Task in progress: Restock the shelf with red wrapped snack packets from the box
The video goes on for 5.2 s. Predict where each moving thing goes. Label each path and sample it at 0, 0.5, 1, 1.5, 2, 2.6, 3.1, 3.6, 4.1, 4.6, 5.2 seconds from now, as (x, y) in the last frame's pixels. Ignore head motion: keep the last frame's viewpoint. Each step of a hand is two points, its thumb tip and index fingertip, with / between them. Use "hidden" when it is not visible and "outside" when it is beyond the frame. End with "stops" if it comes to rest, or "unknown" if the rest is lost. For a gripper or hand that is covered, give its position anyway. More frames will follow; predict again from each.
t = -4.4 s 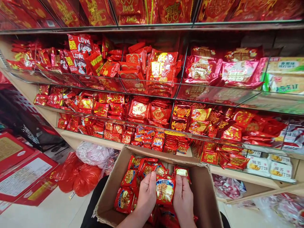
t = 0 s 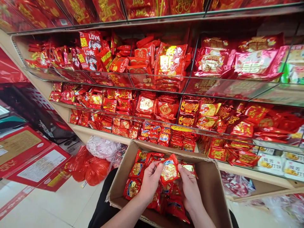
bunch of red snack packets: (170, 170) (169, 178) (168, 177) (171, 183) (169, 173) (169, 175) (207, 146) (190, 144) hidden hidden hidden
left hand: (163, 165)/(165, 165) (161, 163)/(164, 168) (158, 162)/(159, 171) (158, 169)/(159, 169) (167, 165)/(168, 165) (159, 163)/(163, 165) (136, 151)/(134, 144) (137, 153)/(135, 152) (138, 153)/(135, 153) (138, 154)/(135, 153) (155, 160)/(157, 162)
right hand: (178, 167)/(174, 166) (180, 168)/(176, 173) (182, 170)/(179, 174) (180, 170)/(178, 175) (181, 175)/(184, 168) (177, 182)/(176, 178) (210, 145)/(211, 145) (197, 145)/(197, 144) (198, 147)/(201, 148) (162, 172)/(165, 167) (168, 168)/(167, 169)

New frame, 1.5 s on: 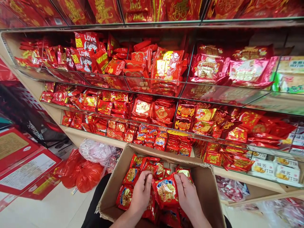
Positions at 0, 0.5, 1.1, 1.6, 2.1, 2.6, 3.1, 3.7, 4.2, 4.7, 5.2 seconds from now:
bunch of red snack packets: (166, 191) (164, 180) (164, 182) (203, 151) (187, 148) hidden hidden hidden hidden hidden hidden
bunch of red snack packets: hidden hidden hidden hidden hidden hidden hidden (156, 180) (161, 186) (164, 200) (201, 154)
left hand: (153, 175)/(155, 176) (162, 172)/(164, 171) (154, 169)/(159, 172) (131, 156)/(129, 149) (132, 158)/(130, 157) (133, 158)/(130, 157) (133, 159)/(130, 157) (151, 166)/(152, 168) (153, 169)/(152, 177) (157, 173)/(156, 183) (131, 155)/(129, 151)
right hand: (176, 177)/(174, 182) (177, 183)/(180, 175) (173, 190)/(172, 185) (206, 150)/(207, 150) (193, 149)/(194, 148) (194, 151)/(197, 152) (157, 178)/(161, 173) (164, 175)/(163, 176) (173, 174)/(171, 182) (170, 203)/(167, 192) (206, 154)/(208, 153)

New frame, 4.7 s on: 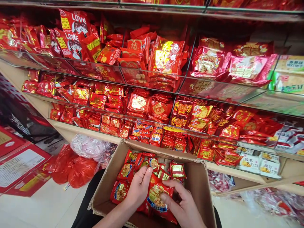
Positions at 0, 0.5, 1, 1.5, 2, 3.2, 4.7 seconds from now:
bunch of red snack packets: (158, 195) (195, 151) (191, 144) (181, 145) hidden hidden hidden
left hand: (152, 169)/(150, 179) (125, 151)/(124, 147) (125, 156)/(124, 154) (125, 154)/(123, 154) (125, 153)/(123, 154) (126, 156)/(124, 156) (160, 177)/(162, 178)
right hand: (163, 198)/(161, 187) (200, 151)/(202, 149) (191, 145)/(192, 142) (188, 146)/(187, 144) (183, 151)/(183, 152) (153, 188)/(152, 177) (171, 169)/(168, 178)

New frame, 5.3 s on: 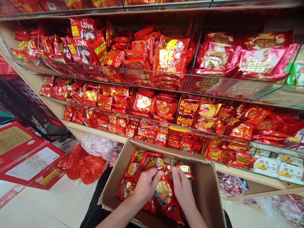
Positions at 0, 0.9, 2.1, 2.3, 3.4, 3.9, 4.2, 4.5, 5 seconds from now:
bunch of red snack packets: (163, 190) (164, 182) (186, 144) (186, 143) hidden hidden hidden hidden hidden
bunch of red snack packets: hidden hidden hidden hidden hidden (162, 180) (165, 176) (168, 173) (171, 176)
left hand: (161, 171)/(158, 181) (156, 167)/(153, 177) (132, 150)/(128, 141) (132, 150)/(128, 140) (130, 153)/(129, 141) (155, 178)/(154, 165) unknown
right hand: (173, 169)/(170, 175) (177, 169)/(172, 172) (193, 148)/(190, 145) (192, 147)/(190, 145) unknown

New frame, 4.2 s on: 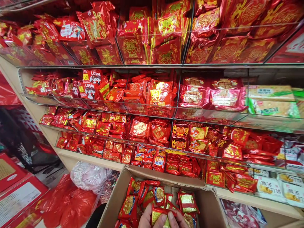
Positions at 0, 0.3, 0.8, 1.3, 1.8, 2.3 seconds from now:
bunch of red snack packets: (168, 214) (170, 210) (173, 213) (173, 218) (174, 215) (175, 215)

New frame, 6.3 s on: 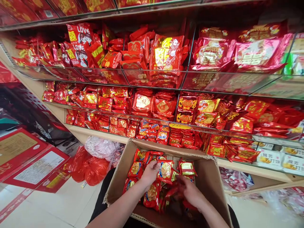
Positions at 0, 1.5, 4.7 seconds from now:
bunch of red snack packets: (165, 171) (179, 190) hidden
left hand: (163, 163)/(162, 167) (167, 170)/(169, 175) (131, 158)/(128, 147)

